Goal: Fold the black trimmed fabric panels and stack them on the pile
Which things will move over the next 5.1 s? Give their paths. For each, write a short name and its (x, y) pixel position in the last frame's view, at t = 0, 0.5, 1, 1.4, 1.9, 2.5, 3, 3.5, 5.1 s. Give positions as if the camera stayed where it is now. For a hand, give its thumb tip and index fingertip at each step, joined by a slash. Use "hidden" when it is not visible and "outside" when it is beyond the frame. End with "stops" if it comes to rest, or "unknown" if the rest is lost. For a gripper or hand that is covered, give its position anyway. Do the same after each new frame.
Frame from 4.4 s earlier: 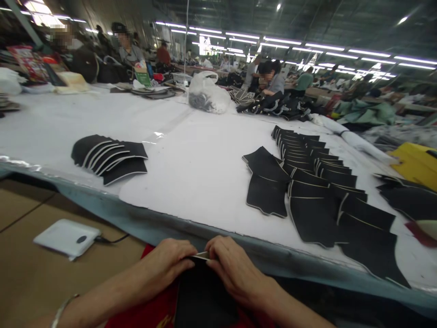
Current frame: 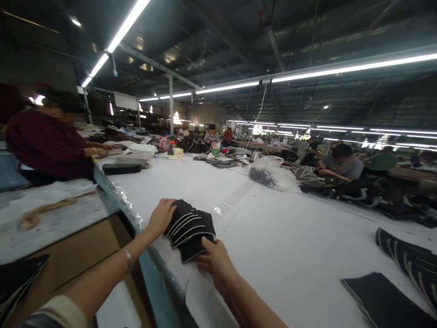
stack of black trimmed fabric panels: (190, 231) (194, 226) (179, 233) outside hidden hidden hidden hidden hidden
left hand: (179, 207)/(178, 203) (189, 204)/(187, 207) (173, 217)/(163, 217) outside unknown
right hand: (204, 236)/(210, 238) (209, 211)/(205, 219) (183, 222)/(192, 215) outside/(112, 266) unknown

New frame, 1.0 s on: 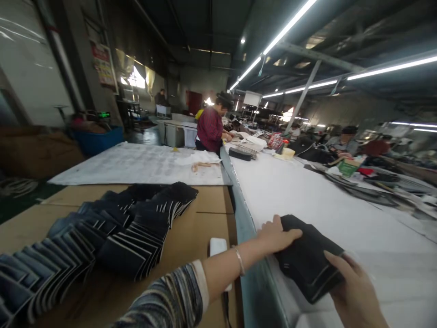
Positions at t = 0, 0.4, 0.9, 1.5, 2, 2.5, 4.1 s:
stack of black trimmed fabric panels: (309, 258) (214, 278) (104, 284) (94, 290) (89, 294) (89, 293) hidden
left hand: (308, 234)/(284, 222) (194, 288)/(204, 232) (82, 299)/(77, 264) (77, 311)/(83, 291) outside/(63, 296) (68, 325)/(74, 294) unknown
right hand: (322, 251)/(330, 249) (233, 276)/(254, 241) (113, 316)/(157, 251) (113, 320)/(129, 280) outside/(139, 285) outside/(113, 298) unknown

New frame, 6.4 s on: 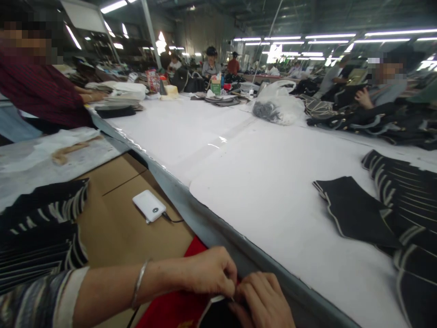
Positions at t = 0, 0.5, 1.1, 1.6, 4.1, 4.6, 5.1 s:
black trimmed fabric panel: (220, 315) (217, 319) (226, 326) outside hidden hidden (212, 165)
black trimmed fabric panel: (354, 210) (354, 210) (354, 210) (354, 210) (354, 210) (356, 206) (297, 223)
left hand: (228, 294)/(230, 296) (225, 277)/(225, 286) (227, 298)/(226, 300) (235, 291)/(222, 305) unknown
right hand: (237, 295)/(238, 300) (231, 316)/(241, 319) (245, 300)/(247, 306) (247, 295)/(248, 303) unknown

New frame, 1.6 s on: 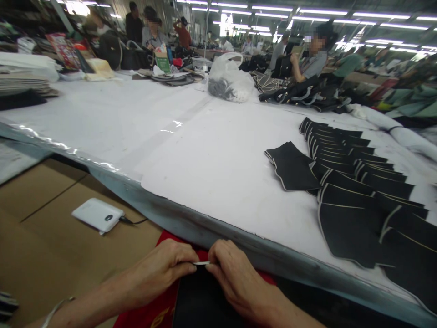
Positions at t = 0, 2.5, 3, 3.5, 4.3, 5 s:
black trimmed fabric panel: (201, 297) hidden hidden (160, 152) stops
black trimmed fabric panel: (292, 167) (292, 167) (293, 164) (247, 189) (222, 242) (210, 257)

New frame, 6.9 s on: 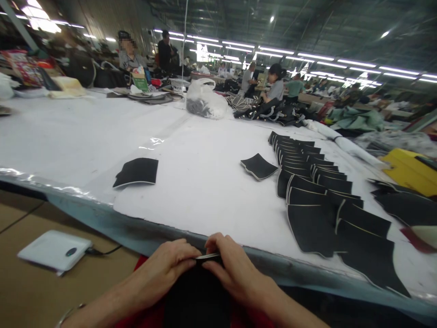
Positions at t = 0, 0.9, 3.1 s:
black trimmed fabric panel: (198, 293) (196, 295) (191, 235)
left hand: (198, 259)/(201, 274) (194, 261)/(199, 272) (183, 220)/(187, 224)
right hand: (206, 263)/(205, 256) (211, 272)/(206, 260) (207, 224)/(206, 232)

